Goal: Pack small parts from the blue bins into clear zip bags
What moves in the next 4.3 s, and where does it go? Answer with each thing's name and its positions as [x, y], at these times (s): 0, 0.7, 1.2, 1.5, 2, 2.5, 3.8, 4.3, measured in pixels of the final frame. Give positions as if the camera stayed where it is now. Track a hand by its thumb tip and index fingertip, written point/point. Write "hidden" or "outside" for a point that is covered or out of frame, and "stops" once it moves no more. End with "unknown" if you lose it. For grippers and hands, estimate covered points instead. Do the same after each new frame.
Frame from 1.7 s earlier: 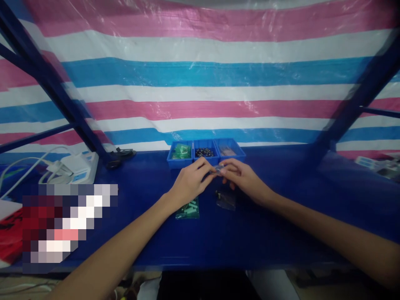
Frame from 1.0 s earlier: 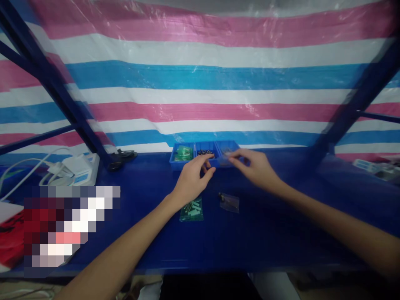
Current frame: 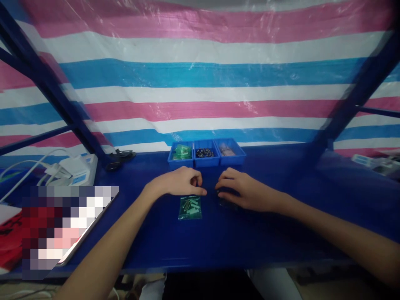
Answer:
green zip bag of small parts: [190, 208] [206, 185] [220, 169] [226, 169] [220, 167] [219, 175] [216, 175] [220, 165]
left hand: [204, 194]/[200, 188] [210, 174]/[209, 169] [212, 167]/[216, 167] [219, 182]/[227, 162] [215, 169]/[220, 167] [214, 162]/[207, 183] [213, 163]/[202, 176] [216, 170]/[215, 164]
right hand: [220, 196]/[216, 193] [218, 198]/[209, 181] [224, 171]/[222, 172] [224, 171]/[223, 159] [224, 171]/[221, 167] [222, 170]/[231, 180] [229, 177]/[216, 170] [225, 169]/[222, 167]

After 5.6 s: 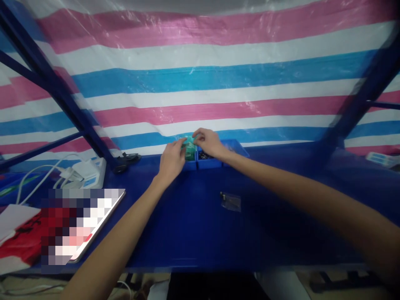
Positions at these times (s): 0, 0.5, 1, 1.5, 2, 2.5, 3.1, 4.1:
green zip bag of small parts: [189, 146] [189, 153] [185, 154] stops
small black part: [221, 193] [221, 193] [221, 193] [218, 187] [215, 180] [220, 166] [219, 178] [222, 172]
small metal screw: [224, 197] [224, 197] [224, 197] [224, 197] [224, 197] [224, 197] hidden [220, 174]
left hand: [185, 149]/[188, 141] [185, 149]/[187, 148] [212, 177]/[217, 175] [222, 197]/[222, 194] [216, 182]/[216, 181] [220, 170]/[221, 170] [217, 209]/[214, 208] [221, 178]/[221, 175]
right hand: [196, 143]/[193, 140] [192, 142]/[190, 144] [260, 197]/[252, 195] [232, 194]/[229, 193] [218, 181]/[219, 186] [218, 169]/[221, 173] [220, 178]/[219, 179] [222, 171]/[222, 176]

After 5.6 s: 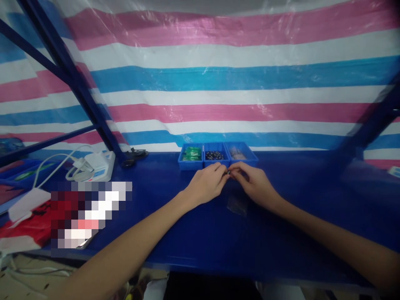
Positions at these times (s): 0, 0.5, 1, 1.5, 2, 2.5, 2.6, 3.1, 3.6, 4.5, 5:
small black part: [229, 172] [229, 172] [228, 171] [230, 171] [228, 172] [222, 151] hidden hidden hidden hidden hidden
small metal screw: [227, 172] [227, 172] hidden hidden hidden [214, 183] [214, 183] [220, 179] [223, 176] [225, 173] [225, 172]
left hand: [229, 176]/[225, 177] [228, 175]/[229, 171] [230, 175]/[224, 177] [227, 176]/[229, 171] [229, 176]/[226, 177] [215, 166]/[217, 164] [214, 171]/[215, 167] [219, 183]/[217, 182] [223, 174]/[220, 178] [224, 173]/[225, 173] [226, 176]/[224, 176]
right hand: [232, 172]/[229, 172] [231, 174]/[230, 178] [232, 174]/[228, 173] [230, 174]/[230, 176] [232, 174]/[228, 173] [226, 152]/[221, 152] [226, 151]/[220, 150] [225, 181]/[220, 183] [225, 179]/[225, 182] [224, 176]/[226, 182] [227, 171]/[229, 177]

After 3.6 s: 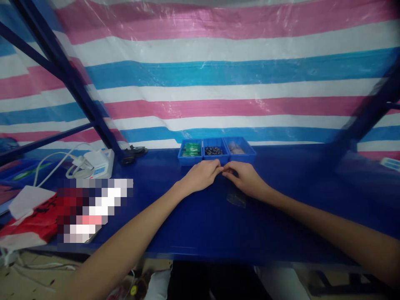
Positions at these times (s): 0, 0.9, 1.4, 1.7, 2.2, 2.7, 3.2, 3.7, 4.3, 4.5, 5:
small clear zip bag: [237, 199] [237, 199] [237, 199] [237, 199] [237, 199] [237, 199] [231, 178] [228, 169] [225, 167] [225, 165] [226, 163]
small metal screw: [223, 170] [224, 167] [224, 166] [224, 166] [224, 156] hidden hidden hidden hidden hidden hidden
left hand: [222, 168]/[219, 172] [223, 167]/[224, 167] [225, 170]/[223, 170] [224, 168]/[223, 172] [221, 165]/[224, 158] [212, 160]/[216, 148] [221, 175]/[225, 172] [225, 173]/[226, 170] [222, 167]/[224, 160] [224, 172]/[227, 158] [222, 164]/[222, 165]
right hand: [224, 173]/[225, 175] [223, 170]/[225, 176] [226, 165]/[228, 171] [227, 165]/[225, 167] [228, 157]/[224, 157] [229, 169]/[229, 169] [232, 181]/[229, 177] [230, 168]/[225, 169] [228, 168]/[227, 169] [230, 166]/[229, 163] [231, 165]/[227, 163]

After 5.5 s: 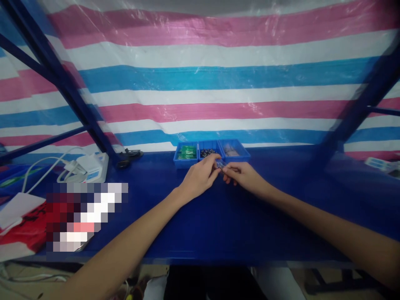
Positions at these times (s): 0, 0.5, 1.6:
small clear zip bag: [220, 165] [223, 163] [230, 151]
right hand: [222, 169]/[225, 178] [224, 165]/[226, 158] [233, 159]/[232, 156]

